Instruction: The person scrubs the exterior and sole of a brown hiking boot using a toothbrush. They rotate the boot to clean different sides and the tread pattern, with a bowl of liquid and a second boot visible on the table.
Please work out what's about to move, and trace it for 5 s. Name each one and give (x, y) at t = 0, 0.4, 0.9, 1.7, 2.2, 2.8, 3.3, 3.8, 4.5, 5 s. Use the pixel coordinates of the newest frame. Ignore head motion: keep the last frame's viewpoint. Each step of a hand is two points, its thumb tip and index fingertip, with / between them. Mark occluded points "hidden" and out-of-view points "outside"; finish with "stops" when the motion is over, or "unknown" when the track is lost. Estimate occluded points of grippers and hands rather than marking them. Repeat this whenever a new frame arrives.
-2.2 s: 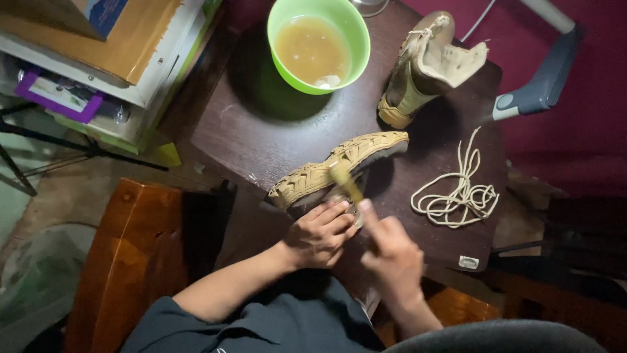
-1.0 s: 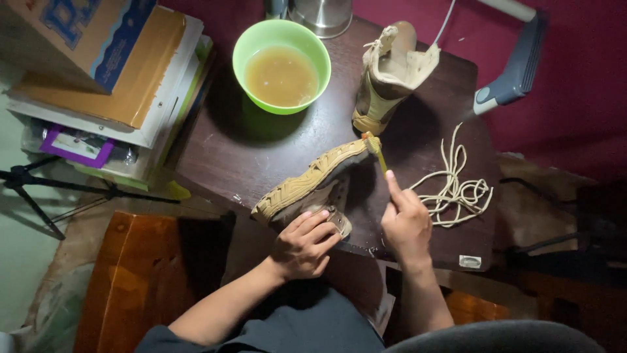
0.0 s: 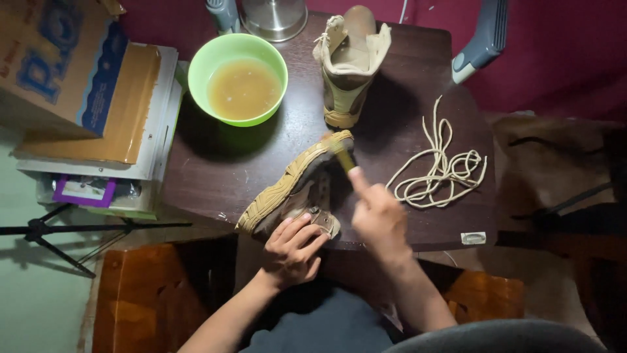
brown hiking boot: (297, 191) (299, 189) (300, 190) (298, 196) (292, 202) (299, 193) (310, 190) (320, 187) stops
yellow toothbrush: (347, 163) (354, 162) (360, 150) (311, 189) (297, 198) (299, 195) (295, 211) (326, 188) (338, 175) (335, 183)
left hand: (320, 254)/(326, 236) (319, 253)/(327, 236) (320, 253)/(327, 236) (320, 247)/(325, 240) (296, 256)/(280, 257) (290, 219)/(270, 219) (302, 212)/(255, 186) (317, 216)/(271, 181) (312, 216)/(263, 176) (312, 217)/(266, 179)
right hand: (366, 204)/(350, 173) (374, 198)/(359, 170) (376, 191)/(365, 162) (344, 238)/(323, 196) (335, 229)/(309, 207) (335, 224)/(310, 207) (334, 236)/(306, 219) (358, 221)/(334, 196) (370, 210)/(347, 183) (365, 211)/(340, 189)

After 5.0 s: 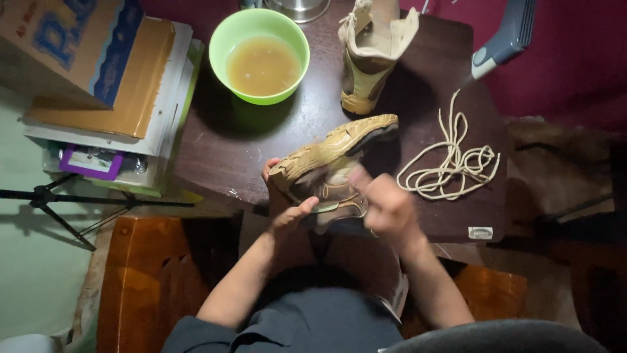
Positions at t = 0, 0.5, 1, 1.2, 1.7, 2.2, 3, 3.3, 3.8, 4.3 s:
brown hiking boot: (331, 172) (330, 171) (309, 191) (313, 187) (312, 185) (312, 186) (275, 173) (290, 172) (317, 207) (307, 209)
yellow toothbrush: (347, 167) (336, 186) (351, 176) (373, 152) (377, 153) (381, 153) (401, 157) (409, 160) (401, 148) (378, 157)
left hand: (320, 199)/(277, 159) (319, 202)/(276, 161) (285, 211)/(310, 214) (308, 222)/(269, 178) (299, 224)/(268, 185) (284, 226)/(247, 188) (255, 184)/(224, 115) (296, 148)/(301, 115) (334, 193)/(371, 131) (293, 199)/(290, 148)
right hand: (374, 196)/(351, 172) (369, 230)/(350, 200) (377, 212)/(360, 187) (391, 185)/(381, 164) (389, 187)/(384, 164) (393, 185)/(391, 163) (402, 196)/(410, 169) (384, 194)/(384, 172) (347, 217)/(365, 173) (336, 217)/(356, 194)

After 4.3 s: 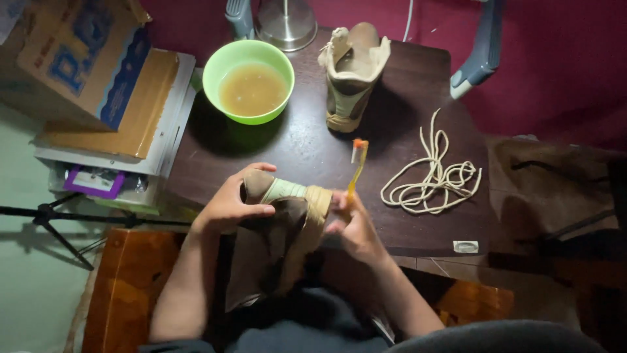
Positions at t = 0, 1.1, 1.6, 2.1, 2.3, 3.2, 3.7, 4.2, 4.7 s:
brown hiking boot: (289, 224) (284, 231) (281, 232) (283, 235) (282, 234) (281, 231) (301, 222) (269, 188) (282, 188)
yellow toothbrush: (357, 174) (346, 213) (340, 221) (348, 210) (343, 219) (381, 202) (387, 203) (322, 209) (326, 210)
left hand: (276, 215)/(275, 166) (274, 209)/(273, 181) (272, 216)/(271, 181) (274, 216)/(271, 183) (274, 215)/(271, 182) (257, 239)/(243, 186) (260, 241)/(259, 237) (215, 229)/(194, 186) (234, 204)/(223, 202)
right hand: (317, 230)/(338, 209) (388, 247)/(360, 215) (381, 251)/(350, 221) (385, 234)/(358, 211) (382, 244)/(355, 224) (394, 223)/(387, 202) (399, 229)/(394, 204) (344, 239)/(329, 211) (365, 248)/(337, 213)

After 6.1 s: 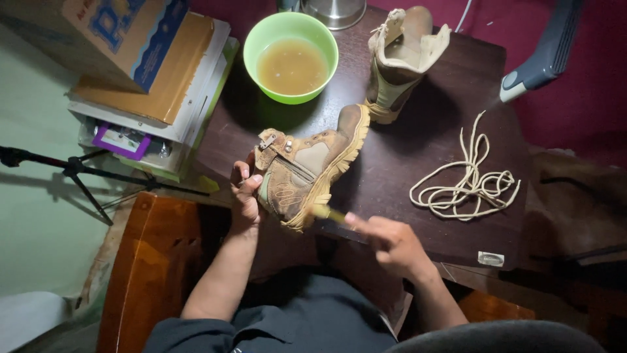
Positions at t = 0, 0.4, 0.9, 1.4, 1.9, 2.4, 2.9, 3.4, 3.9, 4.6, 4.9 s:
yellow toothbrush: (338, 217) (351, 188) (351, 180) (357, 176) (372, 169) (374, 159) (362, 169) (387, 148) (394, 144) stops
left hand: (259, 175)/(246, 178) (255, 172)/(242, 174) (257, 171)/(243, 171) (256, 169)/(248, 161) (263, 168)/(252, 142) (263, 168)/(254, 147) (262, 165)/(255, 147) (259, 167)/(253, 146) (261, 161)/(257, 139) stops
right hand: (375, 250)/(348, 223) (382, 215)/(360, 192) (382, 215)/(364, 184) (390, 215)/(368, 180) (402, 205)/(380, 174) (402, 206)/(383, 169) (383, 198)/(369, 174) (413, 183)/(396, 154) (423, 179)/(403, 152) (424, 169)/(403, 145) (418, 170)/(396, 149)

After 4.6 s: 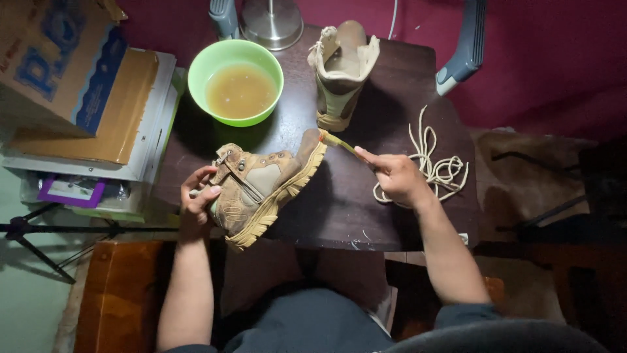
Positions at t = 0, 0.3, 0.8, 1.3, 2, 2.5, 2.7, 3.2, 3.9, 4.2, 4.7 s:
brown hiking boot: (263, 187) (263, 189) (264, 189) (265, 191) (278, 179) stops
yellow toothbrush: (349, 148) (346, 149) (346, 153) (308, 207) (297, 232) (293, 245) (295, 237) (316, 197) (318, 197) (305, 207) (315, 204)
left hand: (222, 188)/(215, 167) (221, 188)/(214, 166) (221, 189)/(215, 168) (216, 186)/(207, 170) (233, 190)/(228, 180) (234, 190)/(231, 183) (238, 187)/(230, 181) (237, 187)/(228, 181) (235, 185)/(227, 175) stops
right hand: (380, 169)/(356, 150) (375, 170)/(351, 155) (382, 175)/(355, 156) (341, 243)/(318, 214) (343, 257)/(308, 235) (333, 265)/(306, 244) (330, 264)/(303, 241) (345, 221)/(324, 201) (349, 207)/(329, 194) (340, 223)/(312, 208) (345, 239)/(320, 208)

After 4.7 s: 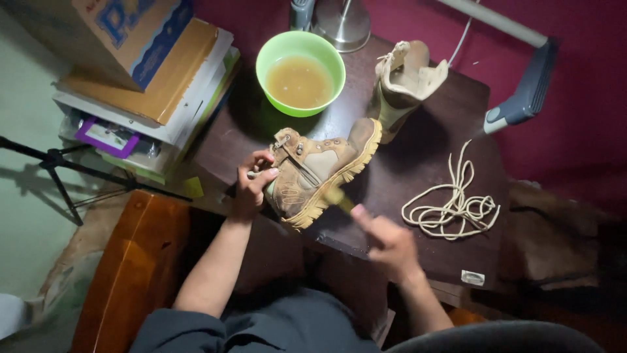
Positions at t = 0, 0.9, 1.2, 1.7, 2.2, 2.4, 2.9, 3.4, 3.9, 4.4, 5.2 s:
brown hiking boot: (318, 172) (312, 168) (309, 173) (322, 191) (325, 188) (323, 190) (322, 188) (321, 188) (324, 186) (321, 185) (325, 181)
yellow toothbrush: (348, 205) (360, 188) (359, 185) (361, 211) (353, 204) (376, 184) (378, 192) (368, 208) (375, 201) (371, 205) (354, 235)
left hand: (277, 169)/(270, 158) (278, 178)/(264, 152) (299, 201)/(273, 153) (286, 178)/(288, 169) (286, 174)/(288, 165) (286, 175)/(289, 167) (287, 175)/(292, 170) (284, 174)/(288, 167) (290, 175)/(294, 167) (286, 172)/(289, 166) (293, 173)/(296, 166)
right hand: (368, 246)/(353, 210) (376, 216)/(366, 194) (370, 213)/(364, 192) (385, 245)/(371, 215) (374, 242)/(362, 214) (393, 223)/(386, 194) (393, 225)/(387, 199) (390, 241)/(377, 215) (391, 235)/(386, 212) (379, 241)/(378, 217) (361, 266)/(360, 243)

